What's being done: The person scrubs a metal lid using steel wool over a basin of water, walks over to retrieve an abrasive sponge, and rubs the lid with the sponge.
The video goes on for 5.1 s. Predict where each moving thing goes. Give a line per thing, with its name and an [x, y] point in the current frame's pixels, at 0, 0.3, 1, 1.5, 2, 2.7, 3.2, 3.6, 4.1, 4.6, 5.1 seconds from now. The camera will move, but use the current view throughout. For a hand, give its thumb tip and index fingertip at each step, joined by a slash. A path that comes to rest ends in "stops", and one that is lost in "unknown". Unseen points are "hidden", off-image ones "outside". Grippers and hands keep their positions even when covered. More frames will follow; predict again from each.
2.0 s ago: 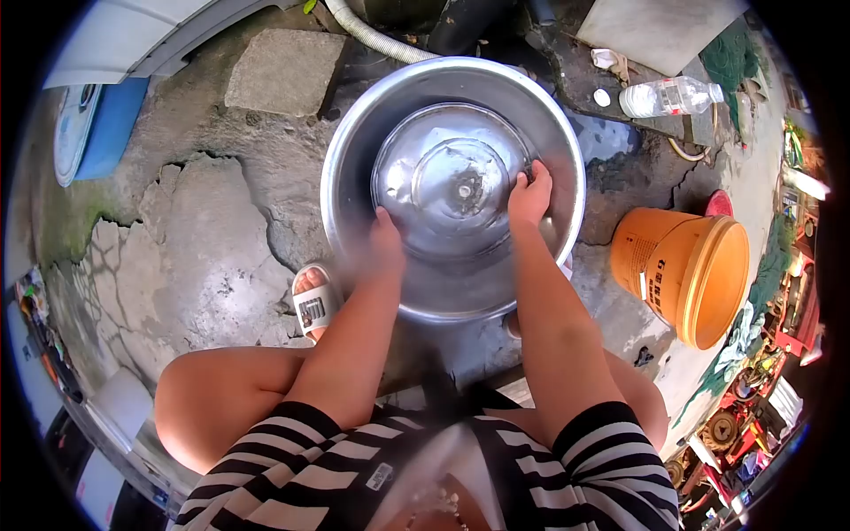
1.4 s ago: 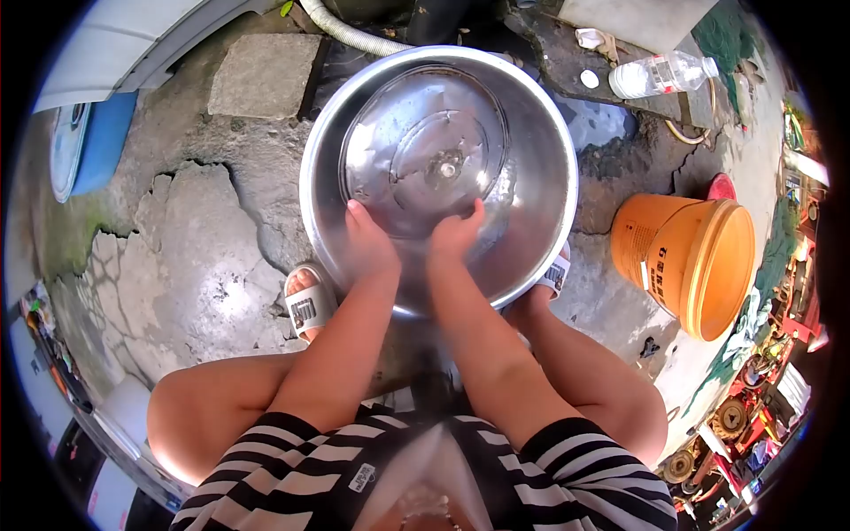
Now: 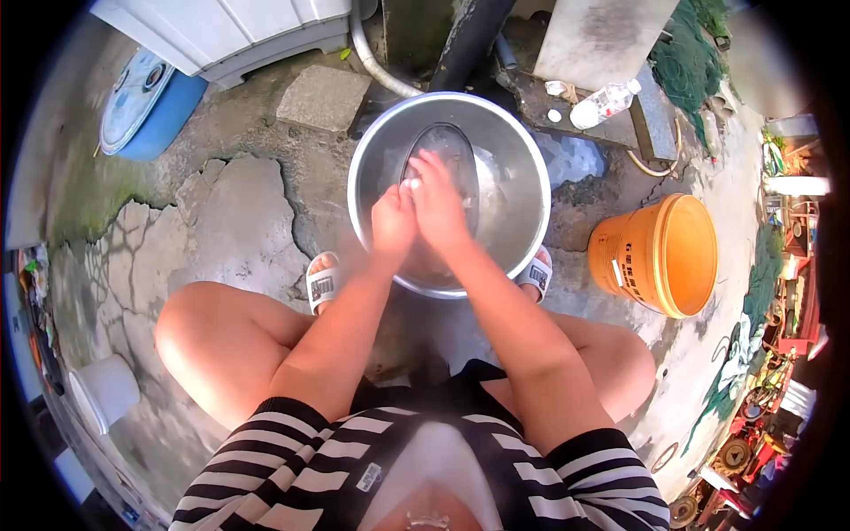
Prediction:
round metal pot lid: [444, 186] [452, 218] [515, 217] [510, 238] [493, 218] [495, 182] [510, 233] [515, 217] [520, 212] [491, 227] [501, 223]
steel wool scrubber: hidden hidden hidden [536, 89] [582, 94] hidden hidden [583, 101] [605, 117] [519, 145] [582, 119]
left hand: [407, 183]/[414, 192] [425, 183]/[421, 197] [431, 172]/[436, 173] [464, 166]/[450, 172] [461, 175]/[447, 182] [433, 156]/[435, 133] [466, 186]/[481, 163] [458, 167]/[475, 151] [475, 183]/[487, 151] [474, 188]/[480, 170] [463, 187]/[479, 161]
right hand: [421, 183]/[416, 162] [483, 126]/[486, 100] [612, 110]/[604, 99] [518, 133]/[515, 88] [535, 111]/[551, 76] [598, 102]/[591, 93] [559, 103]/[563, 70] [568, 107]/[597, 80] [591, 104]/[609, 95] [517, 148]/[524, 145] [568, 114]/[570, 112]

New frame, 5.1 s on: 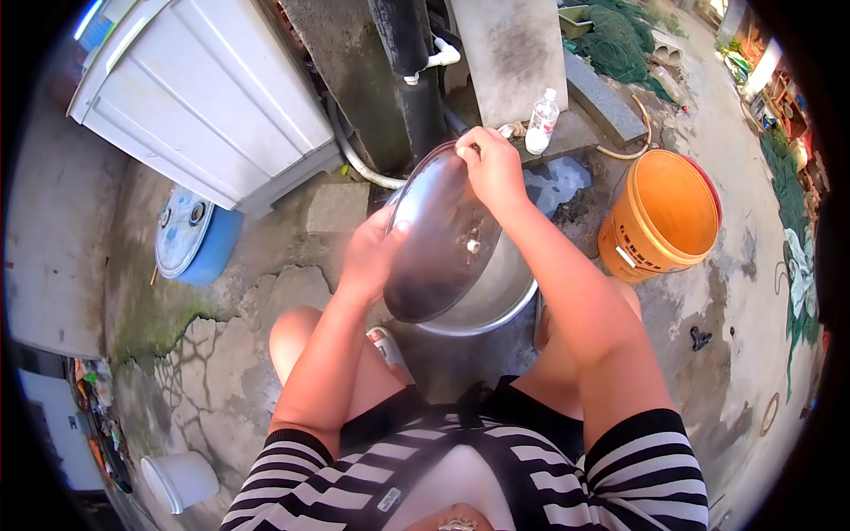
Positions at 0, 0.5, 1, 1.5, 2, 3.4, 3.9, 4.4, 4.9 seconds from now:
round metal pot lid: [444, 236] [431, 207] [426, 186] [481, 215] [416, 229] [446, 243] [438, 244] [442, 250] [443, 250]
steel wool scrubber: [474, 149] [426, 170] [475, 176] [499, 244] [510, 280] [417, 244] [422, 275] [437, 286] [416, 269]
left hand: [407, 223]/[416, 206] [380, 202]/[384, 183] [431, 236]/[436, 210] [446, 278]/[405, 261] [399, 261]/[387, 249] [417, 252]/[409, 244] [403, 275]/[411, 277] [430, 287]/[435, 292] [410, 274]/[431, 276]
right hand: [464, 151]/[464, 149] [412, 199]/[430, 155] [488, 140]/[465, 145] [531, 198]/[530, 193] [500, 261]/[505, 265] [425, 252]/[417, 234] [423, 276]/[423, 266] [441, 277]/[440, 274] [424, 280]/[420, 274]

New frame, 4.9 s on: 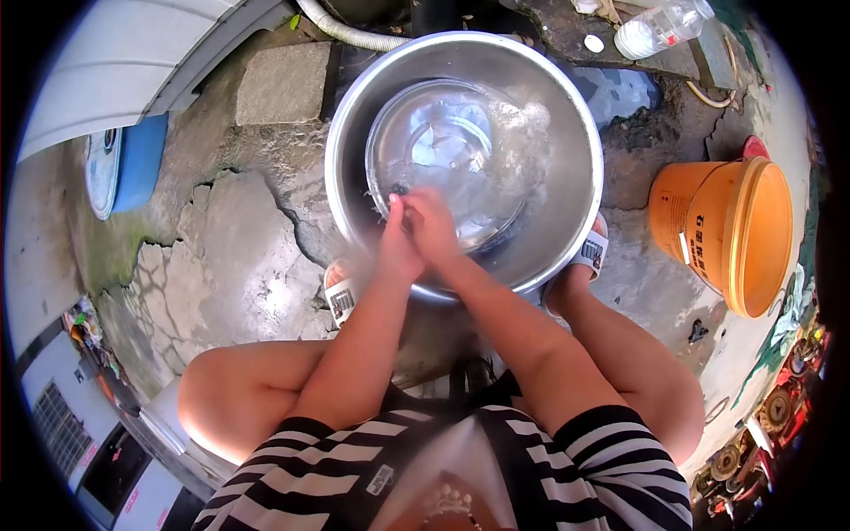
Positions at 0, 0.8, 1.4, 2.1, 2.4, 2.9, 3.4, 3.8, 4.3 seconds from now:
steel wool scrubber: [401, 194] [507, 153] [502, 159] [519, 150] [391, 182] [468, 203] [510, 144] [415, 161] [417, 220]
left hand: [391, 201]/[423, 200] [388, 201]/[397, 208] [397, 206]/[408, 206] [392, 190]/[396, 188] [397, 201]/[414, 202] [394, 198]/[410, 201] [394, 197]/[401, 201] [388, 197]/[409, 197] [406, 203]/[410, 205]
right hand: [412, 213]/[406, 204] [506, 155]/[503, 149] [502, 165]/[504, 155] [520, 160]/[520, 150] [403, 196]/[398, 187] [466, 208]/[465, 198] [511, 154]/[510, 145] [416, 165]/[414, 153] [421, 226]/[419, 215]

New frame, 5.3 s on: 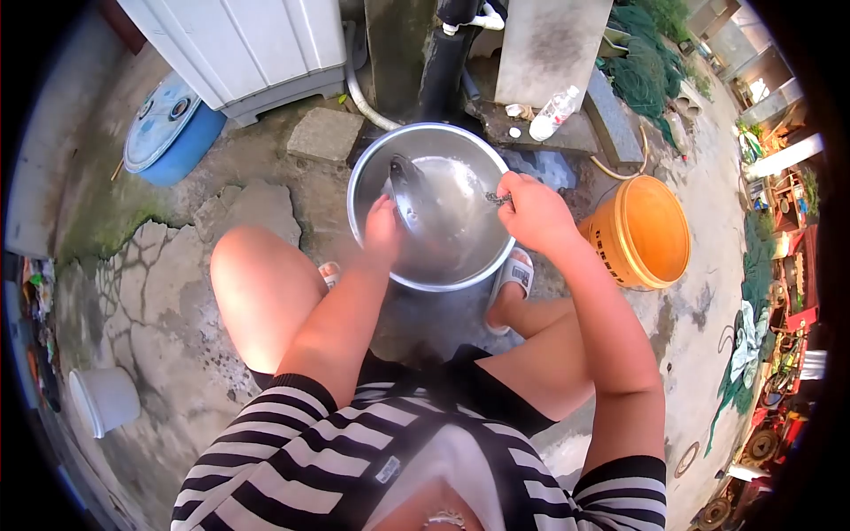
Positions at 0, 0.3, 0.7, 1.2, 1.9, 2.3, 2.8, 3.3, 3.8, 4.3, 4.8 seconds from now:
round metal pot lid: [417, 212] [434, 210] [447, 177] [440, 170] [420, 180] [429, 182] [425, 182] [452, 169] [446, 163] [449, 174] [445, 171]
steel wool scrubber: [498, 199] [487, 186] [486, 132] [479, 100] [470, 104] [465, 107] [488, 101] [510, 97] [497, 98] hidden hidden
left hand: [394, 203]/[389, 195] [416, 198]/[413, 191] [404, 130]/[411, 133] [420, 110]/[422, 117] [410, 118]/[424, 119] [414, 120]/[426, 125] [414, 126]/[422, 121] [398, 111]/[413, 115] [418, 114]/[419, 118] [416, 124]/[419, 123] [417, 129]/[421, 120]
right hand: [509, 204]/[508, 193] [490, 193]/[485, 179] [491, 144]/[485, 130] [478, 103]/[479, 97] [445, 109]/[447, 106] [450, 109]/[456, 105] [442, 116]/[451, 112] [503, 93]/[502, 94] [486, 96]/[495, 91] [468, 99]/[475, 96] [482, 101]/[487, 99]

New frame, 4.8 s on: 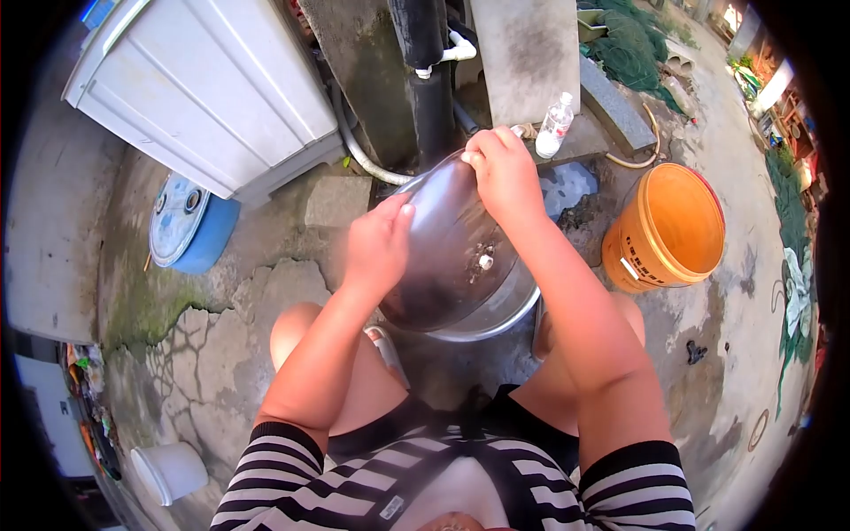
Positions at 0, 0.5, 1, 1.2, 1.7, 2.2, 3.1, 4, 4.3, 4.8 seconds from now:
round metal pot lid: [449, 244] [446, 242] [457, 212] [451, 210] [453, 218] [451, 216] [452, 242] [444, 239] [441, 243] [440, 262]
left hand: [409, 209]/[412, 196] [410, 209]/[413, 197] [364, 193]/[380, 195] [364, 191]/[380, 197] [376, 192]/[392, 199] [379, 194]/[394, 202] [381, 203]/[387, 193] [390, 204]/[394, 195] [389, 208]/[392, 197] [402, 215]/[404, 204]
right hand: [469, 157]/[473, 153] [441, 175]/[446, 170] [481, 148]/[487, 145] [440, 190]/[442, 183] [441, 190]/[442, 188] [442, 188]/[445, 185] [479, 153]/[484, 146] [480, 155]/[485, 149] [477, 157]/[480, 153] [439, 190]/[438, 181]

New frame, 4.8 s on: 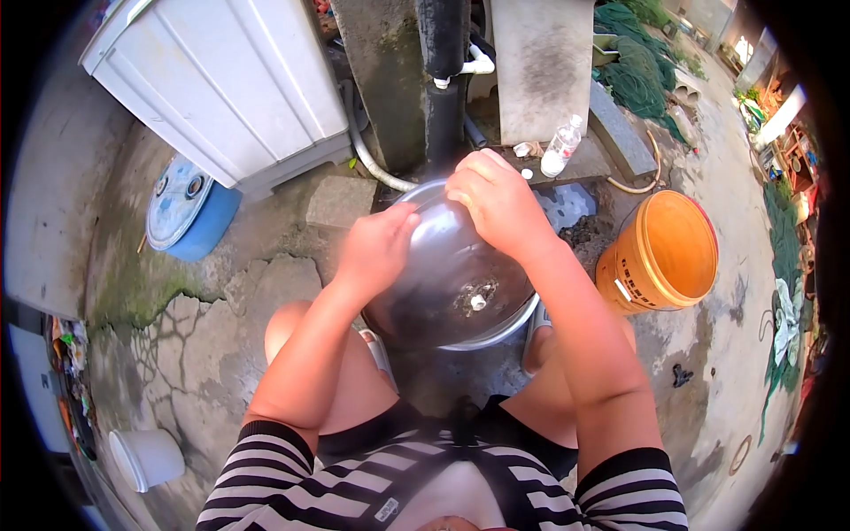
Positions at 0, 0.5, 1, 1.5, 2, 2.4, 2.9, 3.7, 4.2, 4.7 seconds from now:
round metal pot lid: [449, 268] [467, 259] [461, 259] [452, 254] [443, 258] [441, 267] [460, 272] [457, 257] [455, 268] [459, 260]
right hand: [456, 198]/[456, 189] [500, 179]/[505, 165] [509, 178]/[503, 169] [505, 179]/[498, 174] [492, 186]/[483, 181] [467, 199]/[459, 196] [440, 211]/[436, 205] [492, 182]/[493, 171] [469, 188]/[471, 184] [497, 165]/[499, 159]

